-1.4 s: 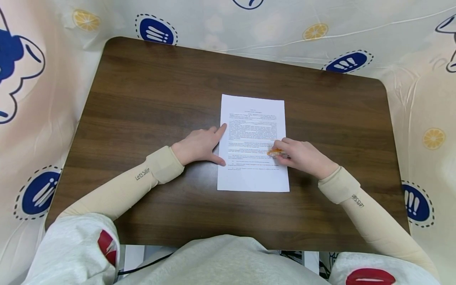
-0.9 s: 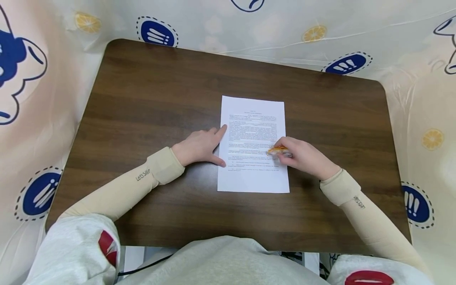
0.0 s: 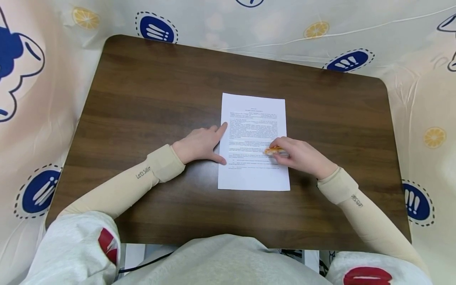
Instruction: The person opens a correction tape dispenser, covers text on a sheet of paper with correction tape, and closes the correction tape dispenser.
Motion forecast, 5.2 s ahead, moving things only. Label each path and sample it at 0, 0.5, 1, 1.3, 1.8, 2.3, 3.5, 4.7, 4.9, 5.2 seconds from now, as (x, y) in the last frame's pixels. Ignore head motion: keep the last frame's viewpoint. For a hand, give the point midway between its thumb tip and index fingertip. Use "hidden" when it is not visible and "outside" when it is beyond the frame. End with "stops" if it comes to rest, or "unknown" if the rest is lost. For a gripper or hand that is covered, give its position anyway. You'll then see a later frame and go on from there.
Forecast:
orange correction tape dispenser: (274, 150) (258, 155) (244, 159) (243, 159) (243, 159) (245, 158) (259, 160) (274, 158) (275, 159) (278, 159)
right hand: (265, 155) (249, 159) (237, 161) (236, 162) (237, 161) (239, 162) (254, 163) (267, 163) (269, 163) (271, 163)

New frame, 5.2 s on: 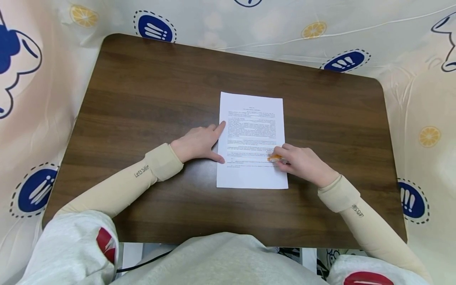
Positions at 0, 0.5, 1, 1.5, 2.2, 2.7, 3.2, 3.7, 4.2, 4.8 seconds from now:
orange correction tape dispenser: (276, 158) (278, 158) (280, 154) (270, 157) (245, 159) (243, 159) (244, 160) (245, 160) (248, 159) (254, 159)
right hand: (269, 162) (270, 163) (273, 158) (262, 161) (238, 162) (237, 162) (238, 163) (239, 163) (243, 162) (248, 163)

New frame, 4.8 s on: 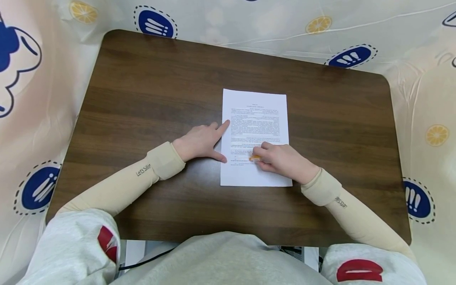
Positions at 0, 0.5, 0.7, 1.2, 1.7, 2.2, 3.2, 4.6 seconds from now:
orange correction tape dispenser: (256, 158) (261, 158) (264, 159) (271, 158) (277, 158) (283, 158) (290, 158) (256, 156)
right hand: (250, 161) (256, 162) (258, 161) (265, 162) (272, 163) (277, 163) (284, 163) (247, 160)

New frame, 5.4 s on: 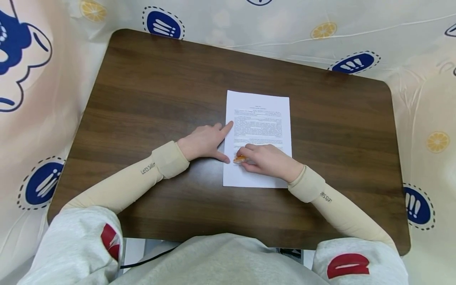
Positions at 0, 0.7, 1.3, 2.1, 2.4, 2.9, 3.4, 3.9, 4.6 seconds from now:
orange correction tape dispenser: (240, 159) (238, 160) (235, 160) (241, 160) (245, 161) (249, 160) (252, 161) (257, 160) hidden
right hand: (234, 161) (233, 162) (231, 160) (236, 159) (238, 160) (243, 161) (247, 161) (252, 162) unknown

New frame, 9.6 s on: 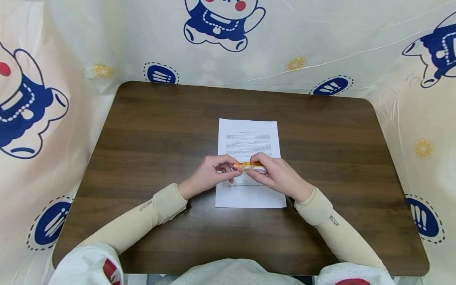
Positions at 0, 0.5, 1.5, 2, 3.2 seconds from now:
left hand: (234, 174) (234, 176) (236, 174) (227, 166) unknown
right hand: (242, 172) (242, 174) (246, 174) (255, 165) unknown

